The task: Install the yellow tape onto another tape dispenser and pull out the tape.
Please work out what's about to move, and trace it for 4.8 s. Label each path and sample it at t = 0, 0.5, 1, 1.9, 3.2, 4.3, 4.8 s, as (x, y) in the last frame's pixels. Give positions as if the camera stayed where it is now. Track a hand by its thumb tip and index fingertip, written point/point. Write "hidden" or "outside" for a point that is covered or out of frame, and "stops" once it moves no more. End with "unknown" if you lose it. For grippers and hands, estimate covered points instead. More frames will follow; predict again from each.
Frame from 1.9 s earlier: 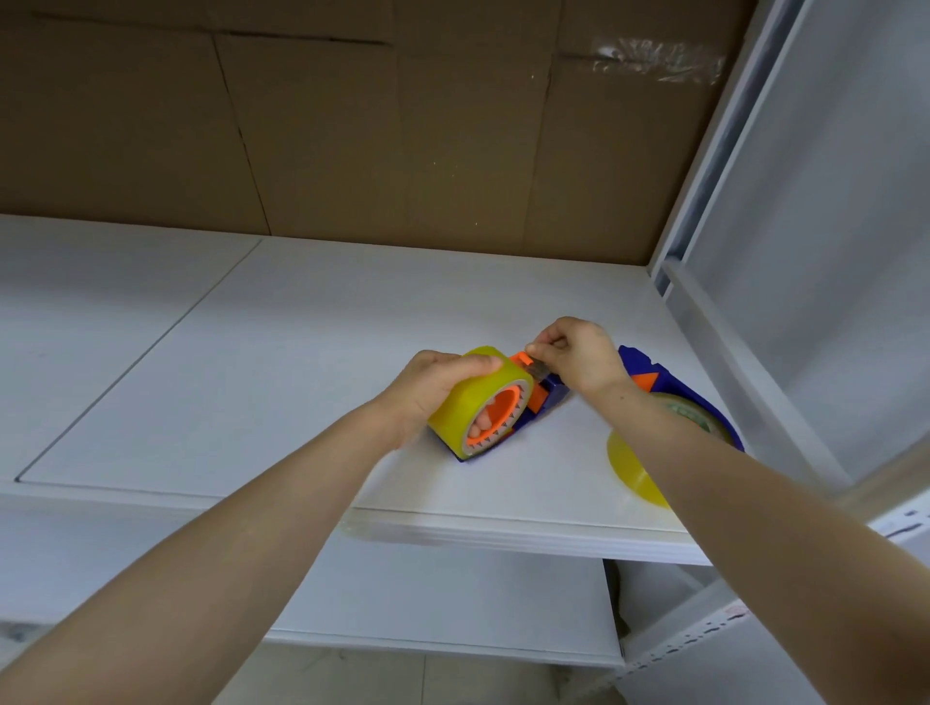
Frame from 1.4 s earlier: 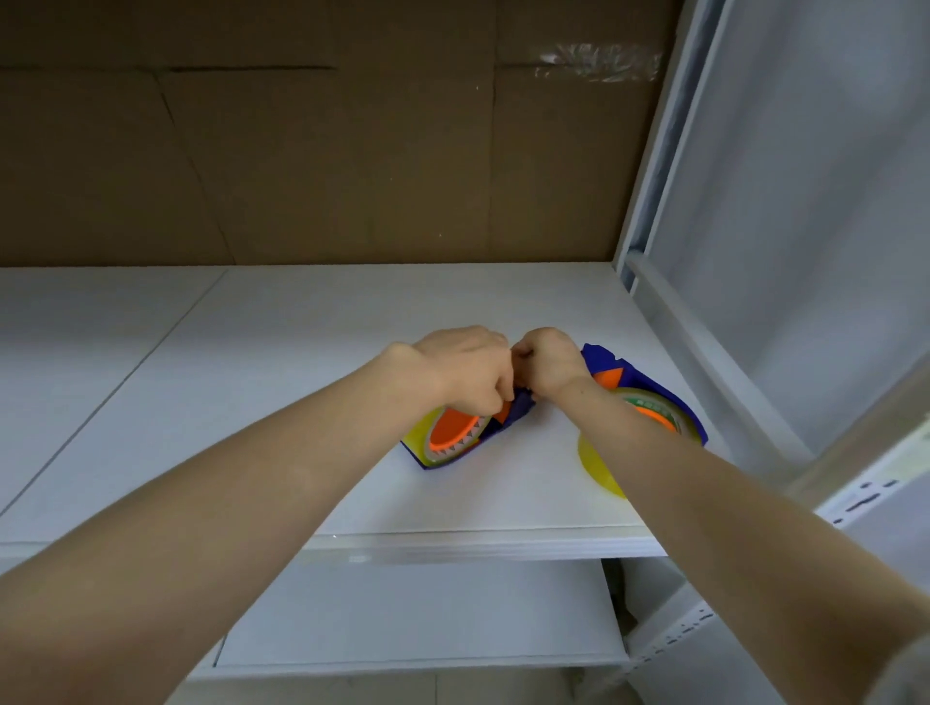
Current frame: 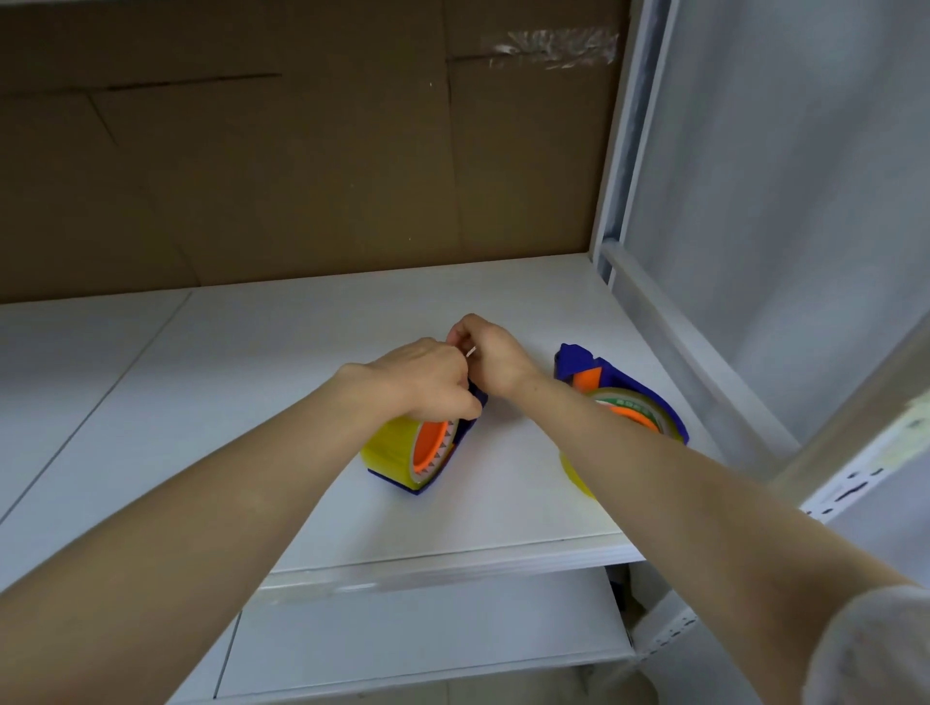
blue tape dispenser with yellow tape: (421, 443) (422, 440) (421, 438) (427, 433) (426, 438) (431, 421) (427, 403)
left hand: (474, 409)/(452, 414) (465, 400)/(481, 394) (462, 401)/(470, 405) (433, 394)/(429, 396) (436, 377)/(456, 374) (429, 360)/(428, 394) (391, 361)/(401, 389)
right hand: (467, 353)/(449, 348) (462, 368)/(464, 346) (471, 366)/(465, 350) (469, 374)/(485, 386) (475, 388)/(466, 370) (486, 309)/(493, 320) (465, 321)/(486, 325)

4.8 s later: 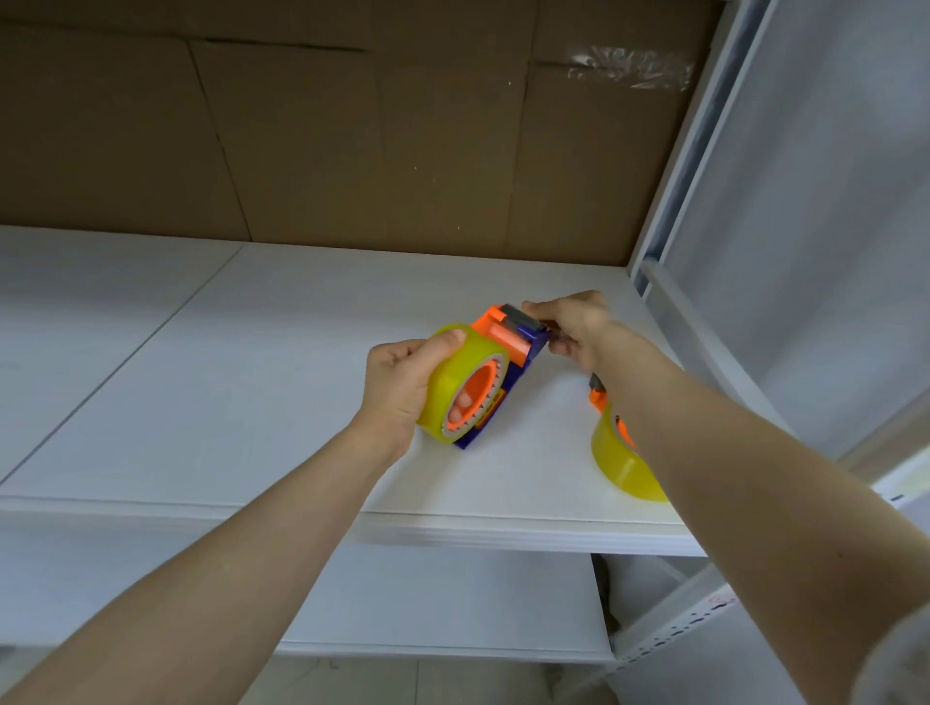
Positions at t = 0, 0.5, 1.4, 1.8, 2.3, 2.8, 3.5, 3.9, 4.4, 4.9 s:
blue tape dispenser with yellow tape: (478, 376) (477, 347) (493, 335) (493, 312) (554, 321) (558, 327) (344, 310) outside outside outside
blue tape dispenser with yellow tape: (636, 442) (636, 442) (636, 442) (636, 442) (636, 442) (643, 435) (473, 334) (180, 319) outside outside
left hand: (461, 329)/(465, 356) (448, 300)/(455, 329) (463, 286)/(463, 319) (445, 276)/(472, 302) (551, 315)/(533, 317) (548, 330)/(529, 323) (329, 316)/(310, 310) outside outside outside
right hand: (519, 308)/(539, 315) (523, 304)/(502, 307) (544, 259)/(533, 266) (483, 324)/(489, 316) (565, 312)/(575, 315) (647, 434)/(671, 412) (493, 339)/(496, 328) (179, 329)/(195, 317) outside outside

